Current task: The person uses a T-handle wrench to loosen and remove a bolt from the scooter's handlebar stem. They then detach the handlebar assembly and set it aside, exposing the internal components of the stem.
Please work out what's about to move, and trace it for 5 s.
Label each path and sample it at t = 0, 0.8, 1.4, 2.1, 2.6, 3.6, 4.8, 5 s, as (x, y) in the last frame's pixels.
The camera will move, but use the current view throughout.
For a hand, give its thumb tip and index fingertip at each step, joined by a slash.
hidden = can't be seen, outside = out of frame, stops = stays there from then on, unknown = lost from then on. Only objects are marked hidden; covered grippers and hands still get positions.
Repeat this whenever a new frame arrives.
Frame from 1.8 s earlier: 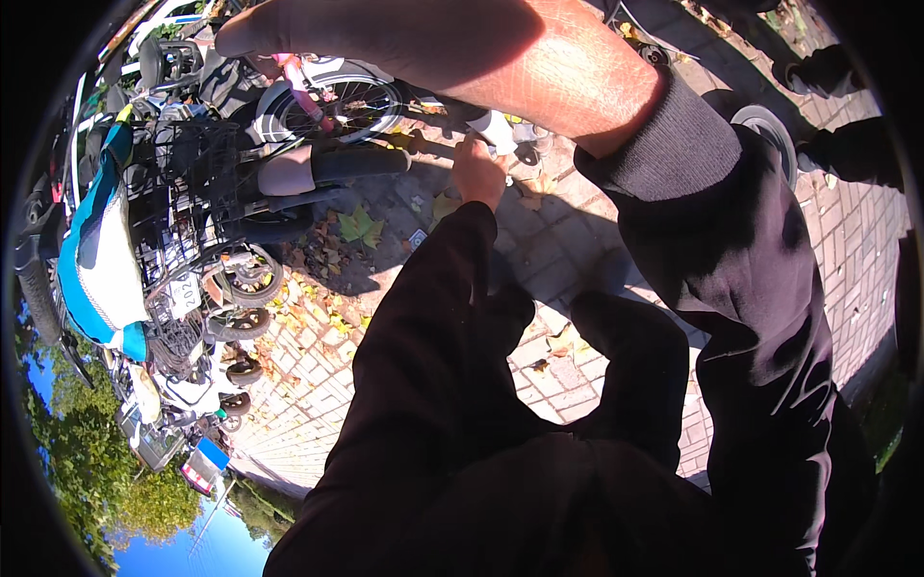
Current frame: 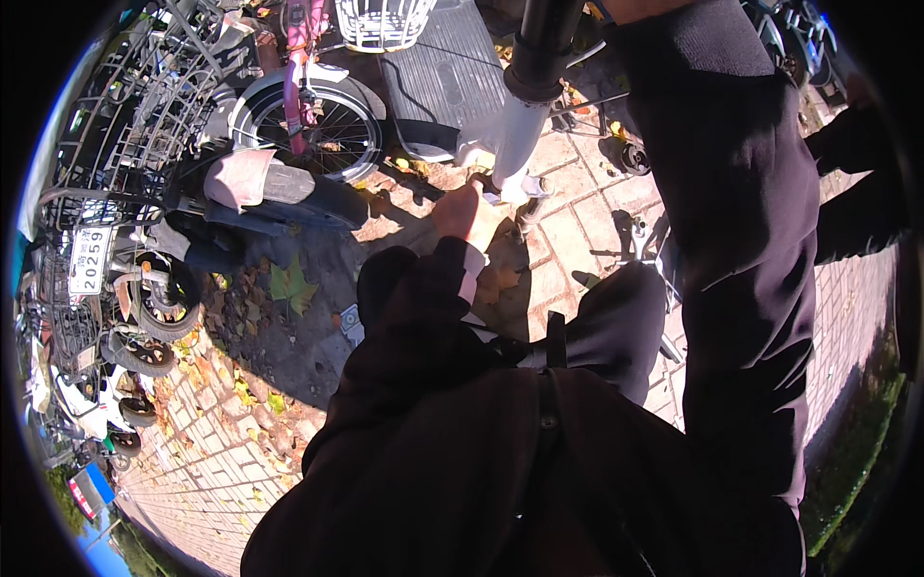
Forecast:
black scooter handlebar with stem: hidden outside (548, 22) outside hidden outside outside outside
long silver hex wrench: hidden hidden hidden hidden hidden (662, 289) (703, 207) (704, 189)
small dark hex key: hidden hidden hidden hidden (545, 53) (676, 302) hidden hidden
left hand: (478, 194)/(469, 198) (502, 203)/(476, 197) (473, 188)/(469, 195) (586, 64)/(533, 18) (532, 14)/outside (514, 5)/(468, 2) (546, 47)/(518, 27) (556, 53)/(525, 31)

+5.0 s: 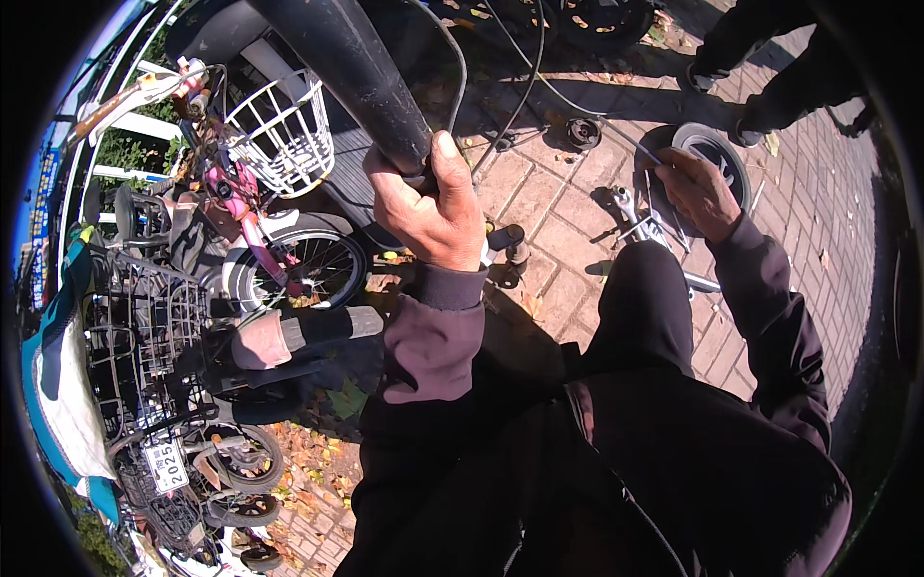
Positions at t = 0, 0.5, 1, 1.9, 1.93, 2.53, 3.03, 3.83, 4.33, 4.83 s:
black scooter handlebar with stem: (339, 50) (213, 98) (205, 146) (270, 133) (269, 133) (272, 119) (277, 102) (318, 94) (320, 93) (317, 85)
long silver hex wrench: (644, 150) (485, 133) (455, 138) (452, 137) (454, 135) (449, 134) (455, 129) (480, 121) (480, 110) (468, 116)
left hand: (436, 138)/(402, 128) (410, 163)/(356, 153) (405, 172)/(363, 164) (408, 163)/(374, 154) (406, 162)/(376, 153) (421, 145)/(397, 141) (440, 142)/(431, 135) (440, 135)/(427, 123) (450, 141)/(409, 129) (434, 135)/(414, 126)
right hand: (660, 175)/(644, 173) (560, 128)/(536, 108) (530, 116)/(493, 99) (514, 107)/(495, 116) (515, 110)/(499, 109) (500, 101)/(503, 126) (502, 100)/(515, 119) (572, 115)/(523, 102) (523, 85)/(511, 111) (526, 110)/(517, 83)

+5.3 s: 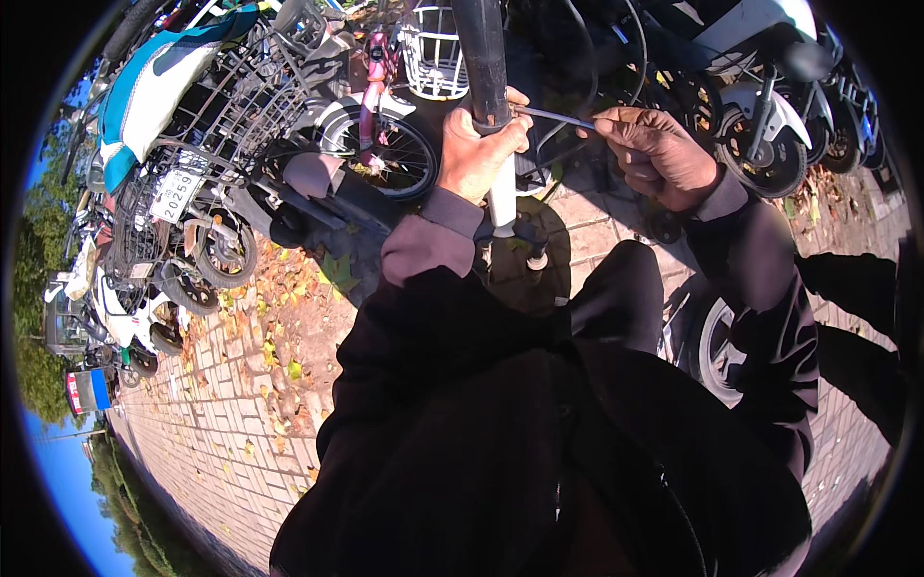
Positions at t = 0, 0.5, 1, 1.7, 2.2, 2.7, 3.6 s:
black scooter handlebar with stem: (479, 36) (455, 15) (455, 16) (439, 7) (437, 1) (443, 13) (429, 6)
right hand: (602, 131)/(585, 134) (587, 145)/(590, 126) (576, 128)/(570, 141) (612, 170)/(598, 134) (616, 116)/(595, 133) (595, 160)/(591, 133) (589, 133)/(570, 135)

